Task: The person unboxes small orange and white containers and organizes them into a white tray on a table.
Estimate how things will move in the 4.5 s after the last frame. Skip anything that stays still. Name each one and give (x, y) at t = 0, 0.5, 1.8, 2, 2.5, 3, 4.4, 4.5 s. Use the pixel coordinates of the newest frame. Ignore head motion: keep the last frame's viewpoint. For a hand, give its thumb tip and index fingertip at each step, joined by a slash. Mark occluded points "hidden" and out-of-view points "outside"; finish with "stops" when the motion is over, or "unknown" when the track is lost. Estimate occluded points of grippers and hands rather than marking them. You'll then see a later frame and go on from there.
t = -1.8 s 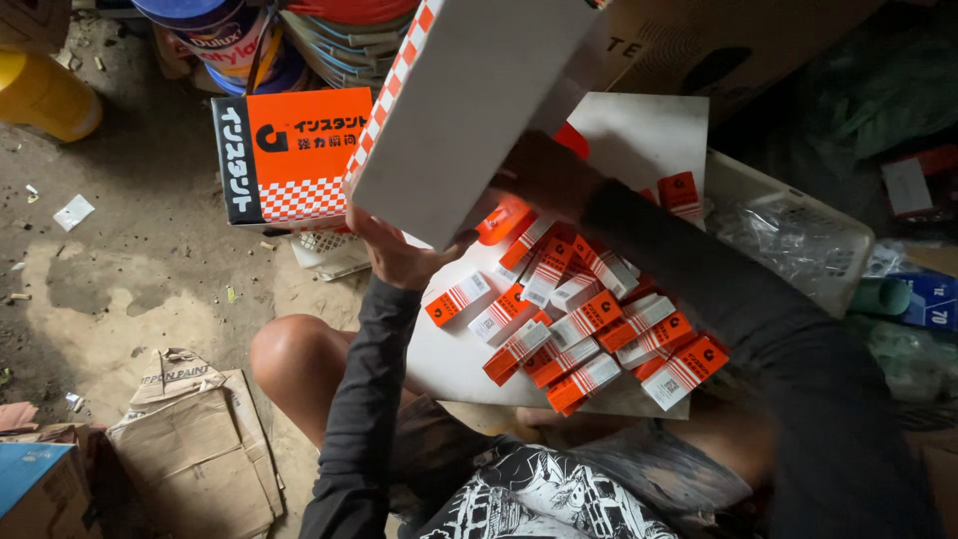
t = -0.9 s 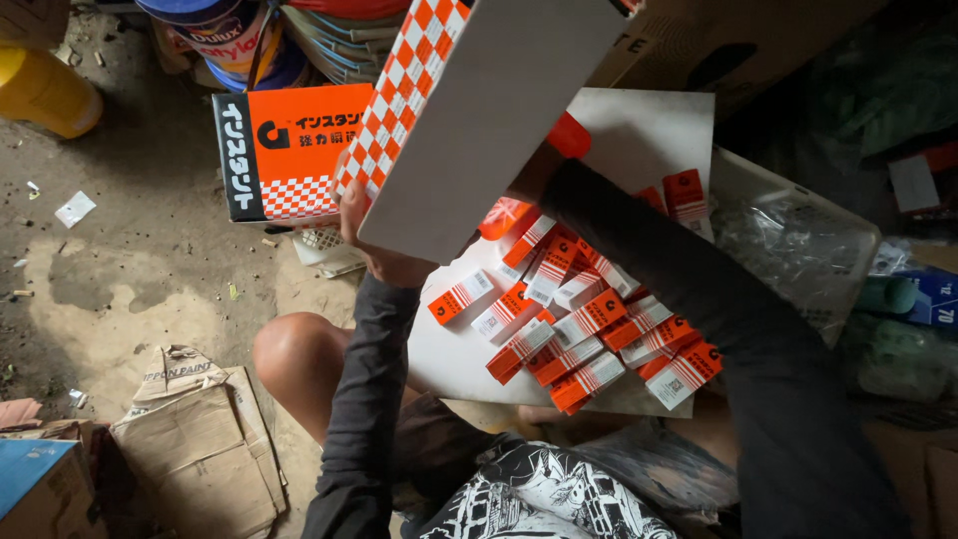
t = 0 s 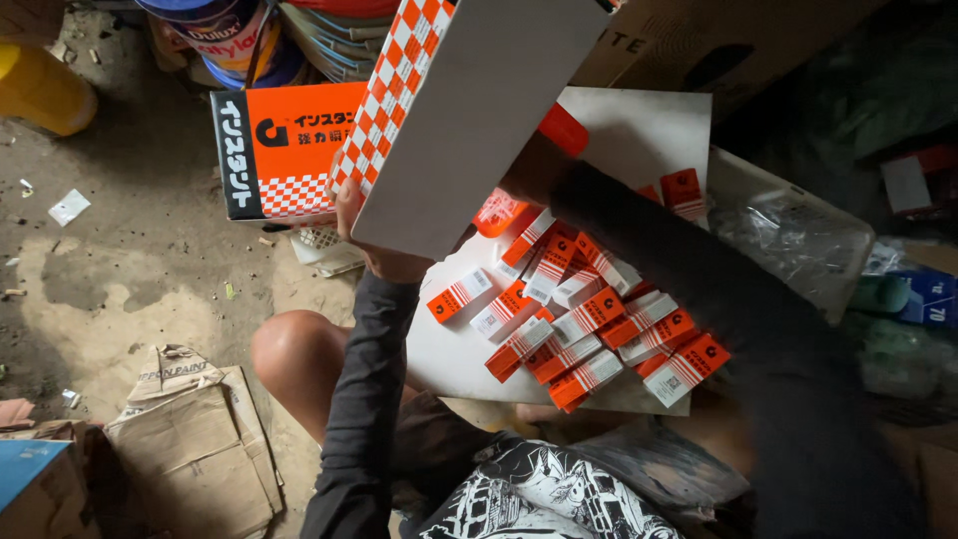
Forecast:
large white carton with orange checkered sides: (464, 120) (476, 123) (290, 136) (290, 137) (279, 140) (285, 149) (395, 203) (393, 203)
orange plastic tray of nozzle tips: (531, 172) (531, 172) (513, 152) (511, 153) (500, 157) (515, 143) (572, 123) (572, 123)
left hand: (479, 220)/(385, 185) (446, 214)/(383, 207) (293, 236)/(243, 239) (289, 235)/(234, 238) (286, 231)/(227, 235) (283, 262)/(250, 269) (396, 304)/(359, 313) (404, 308)/(372, 312)
right hand: (496, 161)/(488, 159) (489, 154)/(472, 123) (483, 258)/(486, 253) (479, 259)/(481, 255) (469, 240)/(467, 234) (467, 234)/(450, 211) (562, 200)/(562, 186) (566, 217)/(554, 191)

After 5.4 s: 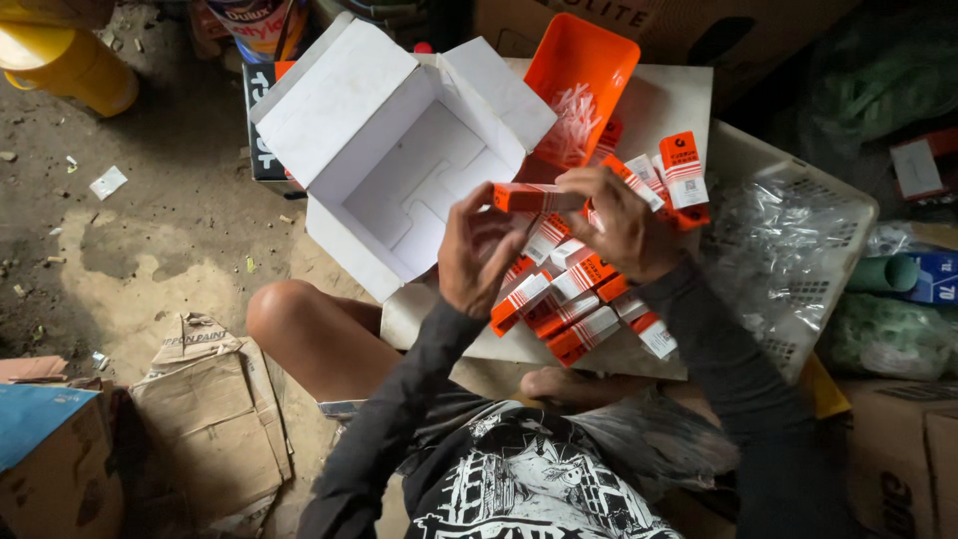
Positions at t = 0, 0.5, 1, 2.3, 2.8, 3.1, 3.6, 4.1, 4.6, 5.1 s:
small orange and white glue box: (539, 198) (561, 212) (582, 207) (527, 226) (530, 224) (532, 212) (540, 216) (541, 211) (549, 208) (557, 214)
small translucent nozzle tip: hidden hidden hidden hidden (586, 115) (636, 173) (562, 202) hidden hidden hidden
left hand: (522, 236)/(487, 187) (546, 229)/(539, 184) (548, 199)/(557, 178) (540, 246)/(515, 211) (538, 237)/(524, 211) (544, 233)/(523, 200) (553, 237)/(532, 201) (550, 239)/(532, 195) (556, 244)/(537, 198) (548, 236)/(555, 192)
right hand: (561, 212)/(558, 185) (563, 228)/(566, 185) (579, 219)/(589, 184) (568, 124)/(582, 121) (570, 114)/(588, 118) (595, 163)/(603, 163) (561, 191)/(572, 190) (566, 221)/(570, 203) (555, 226)/(559, 202) (584, 198)/(574, 178)

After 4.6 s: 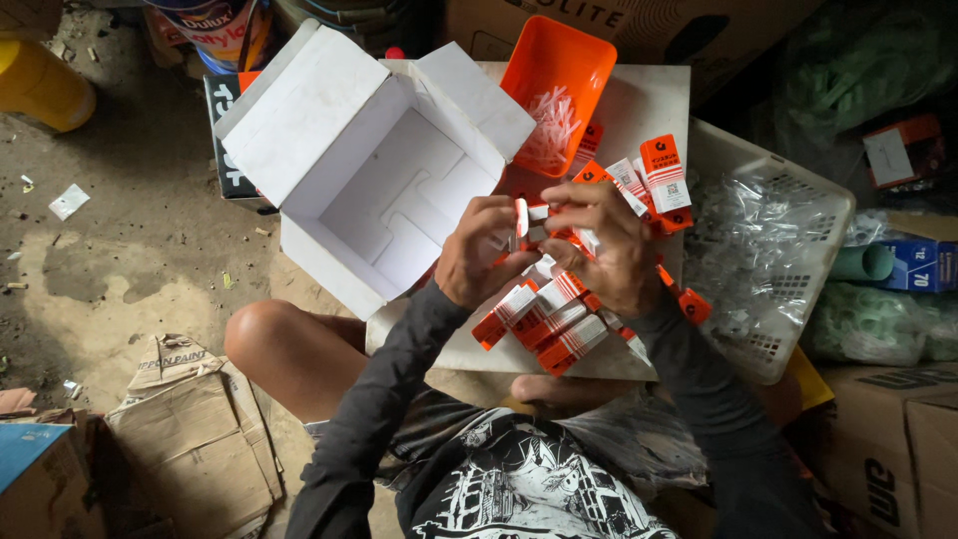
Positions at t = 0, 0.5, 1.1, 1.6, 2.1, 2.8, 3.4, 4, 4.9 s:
small orange and white glue box: (531, 223) (540, 232) (545, 245) (511, 234) (404, 237) (390, 283) (400, 281) (393, 281) (367, 237)
left hand: (541, 257)/(519, 212) (531, 253)/(537, 208) (552, 262)/(542, 212) (519, 242)/(524, 206) (406, 248)/(397, 247) (408, 300)/(393, 265) (417, 296)/(402, 265) (415, 297)/(399, 266) (367, 241)/(361, 213)
right hand: (538, 244)/(541, 219) (567, 216)/(555, 194) (571, 228)/(569, 222) (526, 242)/(529, 219) (413, 241)/(391, 211) (503, 196)/(497, 187) (465, 275)/(475, 273) (481, 267)/(483, 272) (484, 257)/(489, 257)

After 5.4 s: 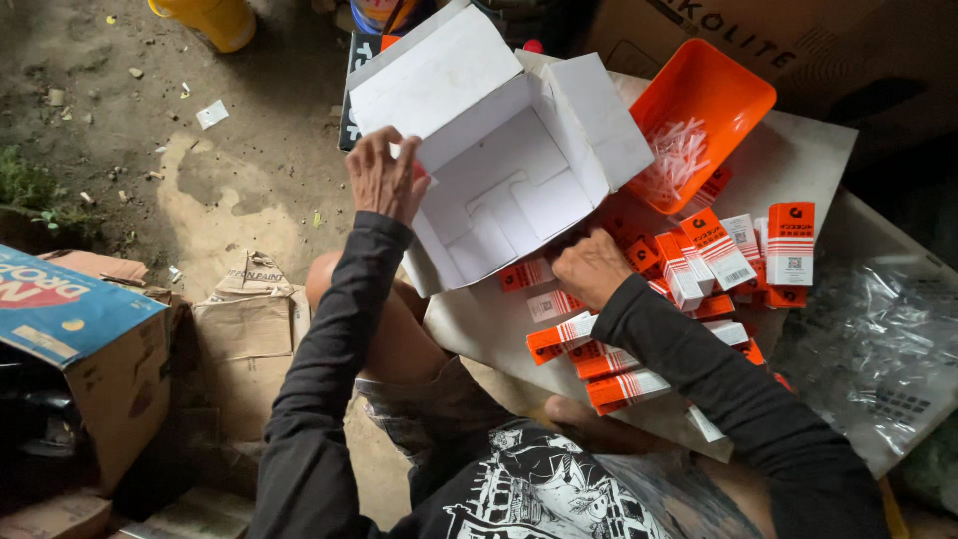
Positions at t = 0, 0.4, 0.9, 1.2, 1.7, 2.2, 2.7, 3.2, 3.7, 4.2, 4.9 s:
small orange and white glue box: hidden hidden (594, 272) (614, 176) (596, 193) (590, 203) (601, 208) (610, 205) (610, 200) (603, 194) (603, 196)
left hand: (416, 171)/(411, 144) (416, 180)/(411, 132) (450, 194)/(424, 125) (587, 215)/(600, 131) (600, 206)/(589, 169) (593, 227)/(604, 186) (607, 228)/(614, 178) (601, 234)/(605, 215) (603, 227)/(618, 175) (598, 208)/(608, 161) (598, 209)/(610, 167)
right hand: (562, 277)/(572, 279) (570, 279)/(572, 264) (622, 287)/(622, 251) (625, 218)/(645, 159) (609, 216)/(631, 168) (610, 205)/(607, 185) (624, 208)/(628, 182) (651, 198)/(661, 174) (683, 173)/(692, 141) (709, 123)/(694, 133) (690, 136)/(710, 132)

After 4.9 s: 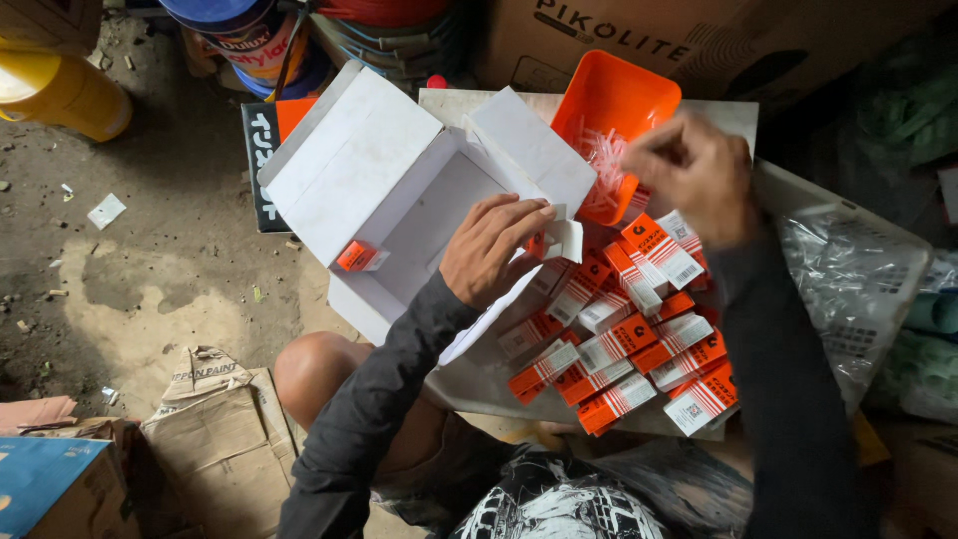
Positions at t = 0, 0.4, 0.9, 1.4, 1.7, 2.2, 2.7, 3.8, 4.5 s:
small orange and white glue box: (549, 240) (548, 248) (537, 247) (544, 247) (544, 241) (546, 242) (552, 243) (543, 244) (419, 219)
small translucent nozzle tip: (621, 162) (548, 225) hidden hidden hidden hidden hidden hidden hidden
left hand: (548, 252)/(550, 211) (549, 270)/(550, 217) (552, 271)/(540, 212) (564, 271)/(557, 222) (564, 263)/(545, 211) (559, 268)/(556, 227) (559, 270)/(564, 225) (543, 264)/(553, 243) (450, 230)/(419, 171)
right hand: (617, 159)/(634, 150) (551, 228)/(554, 215) (563, 254)/(568, 213) (566, 244)/(573, 217) (563, 240)/(565, 221) (564, 241)/(567, 229) (571, 237)/(575, 232) (560, 256)/(558, 246) (463, 224)/(462, 201)

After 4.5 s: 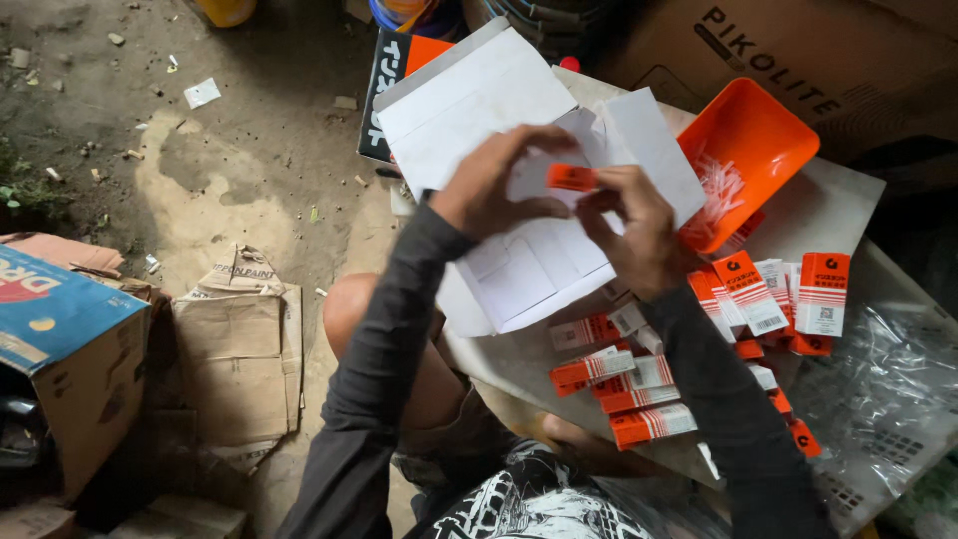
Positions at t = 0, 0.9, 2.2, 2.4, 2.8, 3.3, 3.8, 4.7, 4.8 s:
large white carton with orange checkered sides: (524, 195) (524, 195) (524, 195) (524, 195) (528, 215) (520, 209) (511, 203) (529, 197) (529, 197)
small orange and white glue box: hidden (444, 213) (465, 235) stops
small orange and white glue box: (572, 178) (456, 226) (474, 248) stops
small orange and white glue box: (748, 292) (748, 292) (738, 267) (762, 267) (735, 244) (746, 238) (746, 241) (721, 279) (721, 280)
left hand: (575, 203)/(566, 137) (442, 197)/(426, 187) (643, 291)/(636, 282) (658, 266)/(667, 243) (615, 175)/(666, 158) (610, 144)/(622, 140) (597, 135)/(590, 134) (685, 307)/(703, 251) (681, 303)/(702, 252)
right hand: (575, 204)/(584, 181) (469, 246)/(471, 217) (718, 286)/(748, 247) (738, 285)/(770, 239) (722, 245)/(739, 204) (735, 232)/(752, 195) (730, 232)/(753, 195) (737, 310)/(742, 261) (721, 305)/(735, 263)

